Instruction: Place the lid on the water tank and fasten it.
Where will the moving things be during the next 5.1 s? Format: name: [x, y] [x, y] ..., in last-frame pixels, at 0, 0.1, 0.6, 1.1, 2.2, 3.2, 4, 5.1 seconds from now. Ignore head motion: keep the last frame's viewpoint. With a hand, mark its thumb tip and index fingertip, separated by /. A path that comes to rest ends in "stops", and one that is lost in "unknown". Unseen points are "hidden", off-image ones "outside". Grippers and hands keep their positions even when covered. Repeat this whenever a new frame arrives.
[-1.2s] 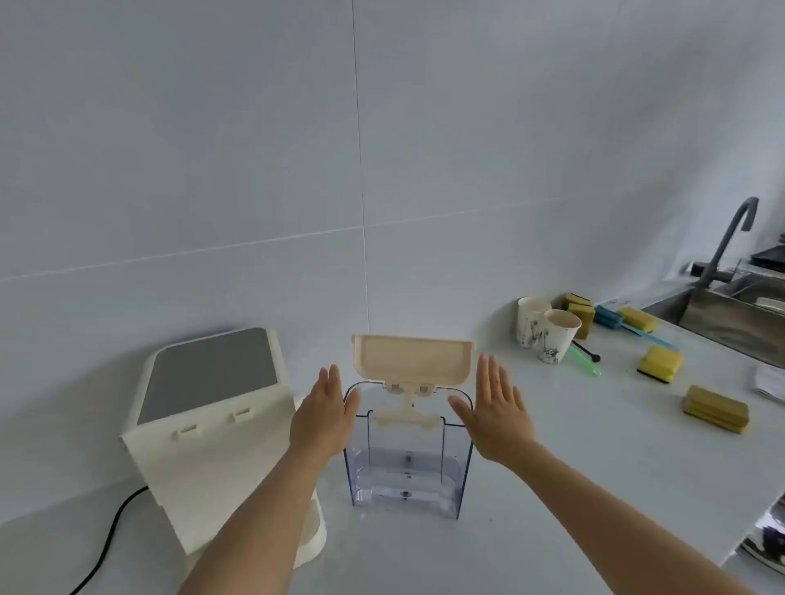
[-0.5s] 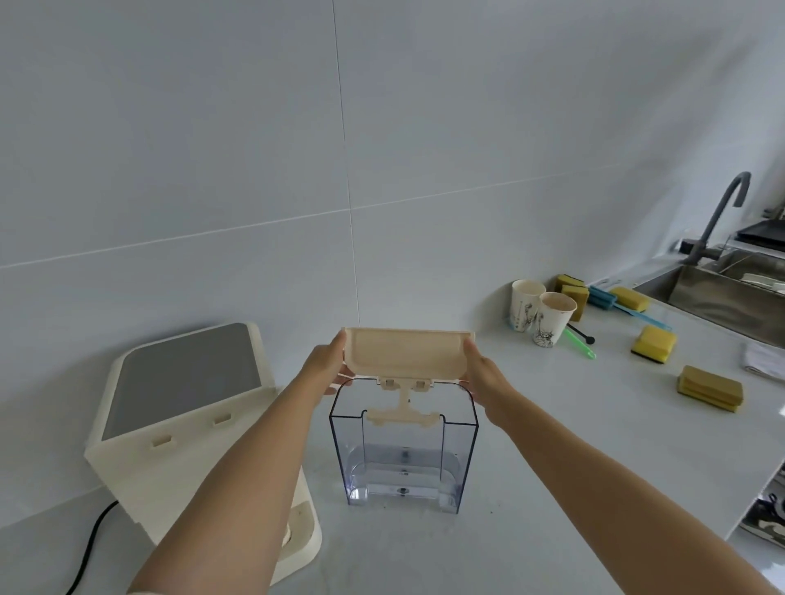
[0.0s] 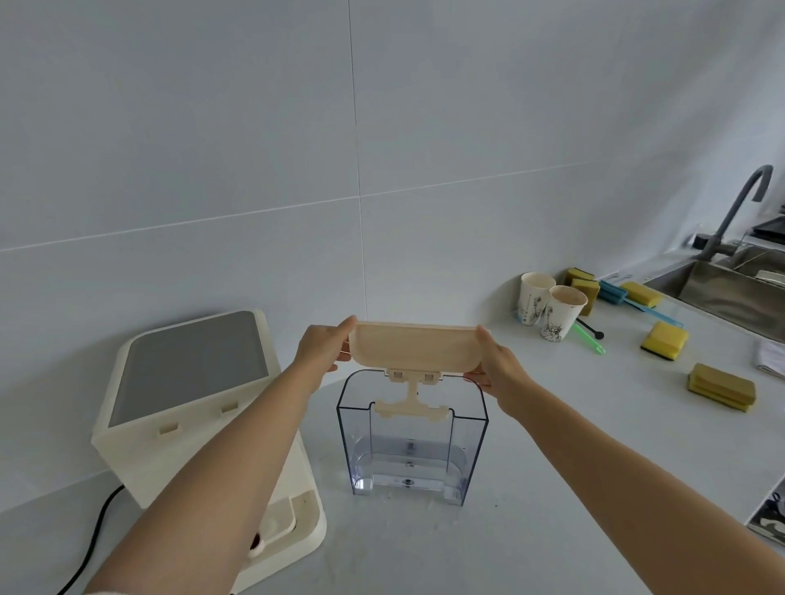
clear plastic water tank: [411, 438] [411, 438] [411, 438] [411, 438] [413, 447] [414, 469] [417, 476] [417, 464]
cream water tank lid: [415, 347] [415, 350] [413, 365] [413, 386] [410, 394] [409, 409] stops
left hand: [355, 317]/[356, 340] [354, 319]/[357, 342] [344, 348]/[350, 357] [344, 377]/[356, 394] [377, 394]/[351, 403] [379, 360]/[383, 363] [459, 440]/[383, 387] [378, 443]/[365, 396]
right hand: [477, 327]/[465, 350] [477, 330]/[464, 351] [479, 359]/[469, 357] [484, 390]/[480, 366] [447, 380]/[444, 377] [408, 432]/[434, 452] [364, 381]/[361, 368] [440, 409]/[446, 372]

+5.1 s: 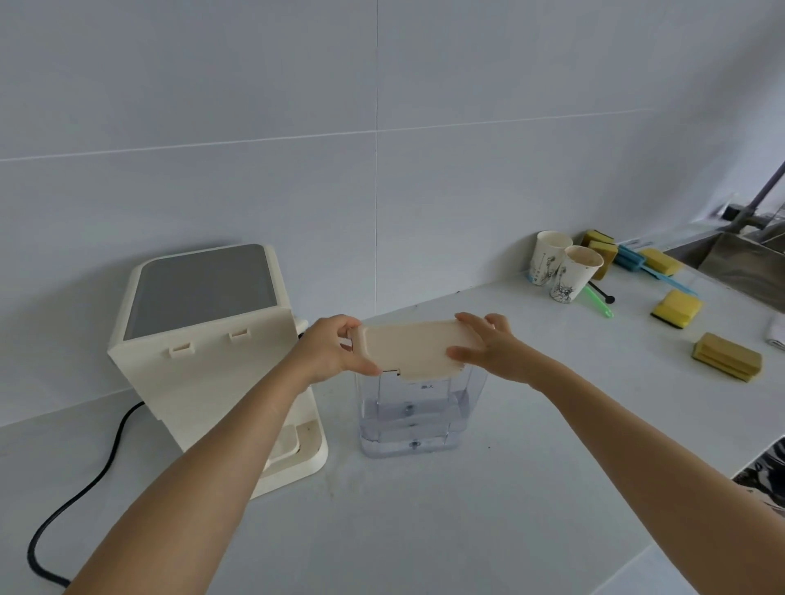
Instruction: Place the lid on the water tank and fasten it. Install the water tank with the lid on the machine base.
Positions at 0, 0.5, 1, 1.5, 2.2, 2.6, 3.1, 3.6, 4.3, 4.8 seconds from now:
clear plastic water tank: [417, 399] [418, 398] [418, 398] [412, 402] [263, 380] [216, 379] [215, 392] [224, 411] [230, 419] [229, 423]
cream water tank lid: [418, 346] [424, 344] [426, 345] [422, 344] [261, 300] [211, 298] [210, 318] [221, 338] [222, 345] [212, 346]
left hand: [381, 375]/[371, 332] [390, 384]/[340, 311] [397, 405]/[365, 357] [387, 413]/[355, 362] [227, 399]/[197, 339] [174, 402]/[145, 343] [173, 419]/[155, 358] [188, 431]/[157, 371] [191, 439]/[162, 389] [182, 416]/[78, 392]
right hand: [444, 349]/[452, 315] [454, 385]/[489, 308] [446, 405]/[457, 349] [445, 413]/[456, 355] [303, 377]/[320, 319] [263, 377]/[263, 323] [255, 394]/[263, 336] [258, 409]/[269, 351] [265, 412]/[273, 353] [250, 397]/[297, 317]

